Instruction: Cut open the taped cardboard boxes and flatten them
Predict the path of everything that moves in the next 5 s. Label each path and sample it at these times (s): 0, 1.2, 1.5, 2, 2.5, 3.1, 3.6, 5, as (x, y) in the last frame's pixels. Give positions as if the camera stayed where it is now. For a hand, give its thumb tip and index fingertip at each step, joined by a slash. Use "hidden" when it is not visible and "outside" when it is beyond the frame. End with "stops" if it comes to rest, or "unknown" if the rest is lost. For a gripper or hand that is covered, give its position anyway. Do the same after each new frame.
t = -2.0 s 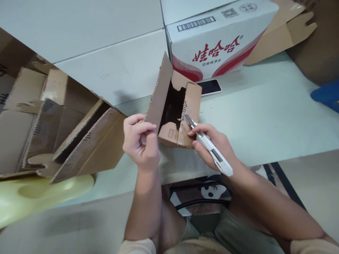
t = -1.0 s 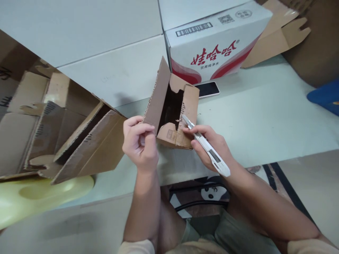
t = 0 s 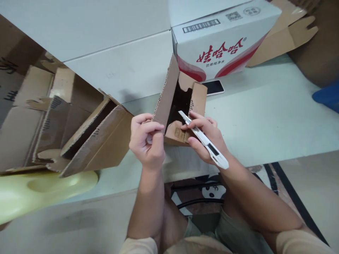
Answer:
white utility knife: (206, 143) (216, 143) (215, 143) (213, 143) (213, 144) (210, 144) stops
right hand: (186, 139)/(187, 129) (197, 144)/(201, 133) (198, 141)/(200, 134) (194, 142)/(198, 133) (194, 140)/(196, 133) (193, 140)/(194, 134) stops

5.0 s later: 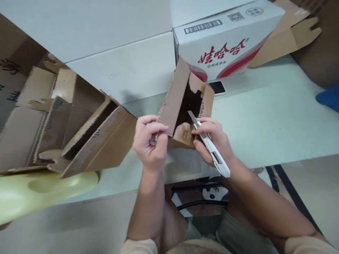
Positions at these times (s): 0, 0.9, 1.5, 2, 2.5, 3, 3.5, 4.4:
white utility knife: (211, 147) (210, 147) (209, 147) (210, 148) (214, 147) (231, 147) (238, 143) (215, 148)
left hand: (163, 132)/(168, 131) (163, 131)/(169, 130) (164, 131)/(169, 130) (163, 131)/(170, 130) (161, 130)/(166, 129) (154, 128)/(159, 127) (152, 128)/(157, 127) (160, 128)/(172, 124)
right hand: (194, 141)/(194, 136) (193, 141)/(192, 137) (193, 141)/(192, 137) (193, 141)/(192, 137) (197, 140)/(197, 137) (213, 138)/(214, 138) (219, 135)/(226, 132) (198, 140)/(199, 135)

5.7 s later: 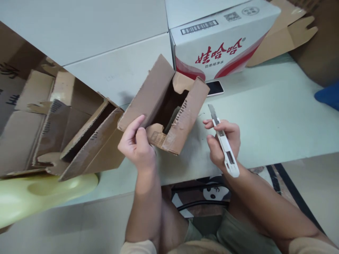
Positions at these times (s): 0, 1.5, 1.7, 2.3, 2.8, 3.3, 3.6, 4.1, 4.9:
small brown cardboard box: (165, 109) (158, 98) (157, 98) (182, 84) (191, 107) (189, 109) (191, 107) (193, 107) (193, 107)
white utility knife: (224, 143) (216, 145) (214, 149) (223, 142) (228, 133) (226, 133) (228, 130) (229, 131) (237, 131)
right hand: (209, 135)/(213, 131) (195, 143)/(203, 137) (189, 153)/(202, 139) (195, 142)/(216, 130) (204, 129)/(222, 122) (206, 129)/(221, 122) (208, 124)/(224, 121) (209, 122)/(227, 120) (221, 119)/(227, 121)

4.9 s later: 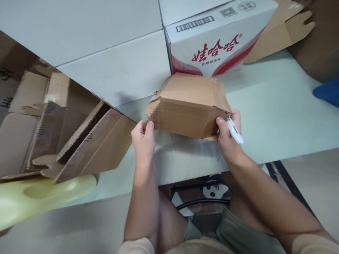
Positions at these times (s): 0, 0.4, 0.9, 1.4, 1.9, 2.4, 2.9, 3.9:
small brown cardboard box: (190, 106) (190, 105) (189, 105) (189, 105) (188, 105) (189, 105) (191, 108) (190, 116)
white utility knife: (234, 130) (235, 131) (235, 130) (235, 131) (234, 131) (235, 131) (242, 133) (252, 131)
left hand: (151, 122)/(151, 129) (152, 122)/(149, 130) (152, 122)/(149, 129) (153, 122)/(148, 129) (154, 123)/(149, 128) (153, 123)/(149, 127) (150, 120)/(143, 136) (145, 126)/(155, 124)
right hand: (218, 118)/(223, 119) (218, 118)/(221, 118) (216, 118)/(219, 118) (216, 118)/(219, 119) (215, 118)/(218, 120) (217, 119)/(218, 120) (228, 117)/(229, 121) (225, 113)/(228, 126)

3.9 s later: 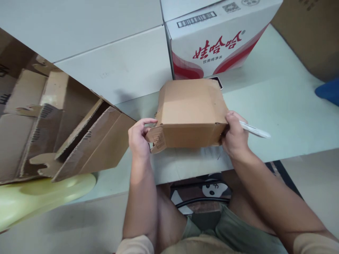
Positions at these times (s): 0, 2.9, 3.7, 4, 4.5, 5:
small brown cardboard box: (191, 115) hidden (165, 116) (162, 114) (165, 112) (158, 100)
white utility knife: (253, 130) hidden (255, 125) (243, 124) (240, 124) (239, 129)

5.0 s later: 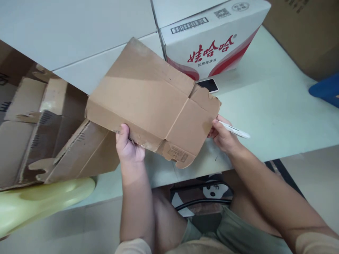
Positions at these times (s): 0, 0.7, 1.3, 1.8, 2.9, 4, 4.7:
small brown cardboard box: (154, 104) (157, 90) (159, 93) (161, 94) outside (258, 42) (258, 42)
white utility knife: (233, 130) (234, 133) (232, 134) (233, 135) (322, 124) (221, 140) (213, 137)
left hand: (123, 122)/(127, 118) (135, 119)/(130, 114) (135, 119)/(132, 113) (137, 118)/(136, 112) (147, 114)/(160, 118) (136, 120)/(149, 131) (177, 139)/(179, 132)
right hand: (211, 120)/(210, 124) (212, 118)/(213, 124) (207, 125)/(205, 132) (207, 126)/(209, 135) (325, 97)/(312, 103) (213, 132)/(212, 128) (211, 135)/(207, 131)

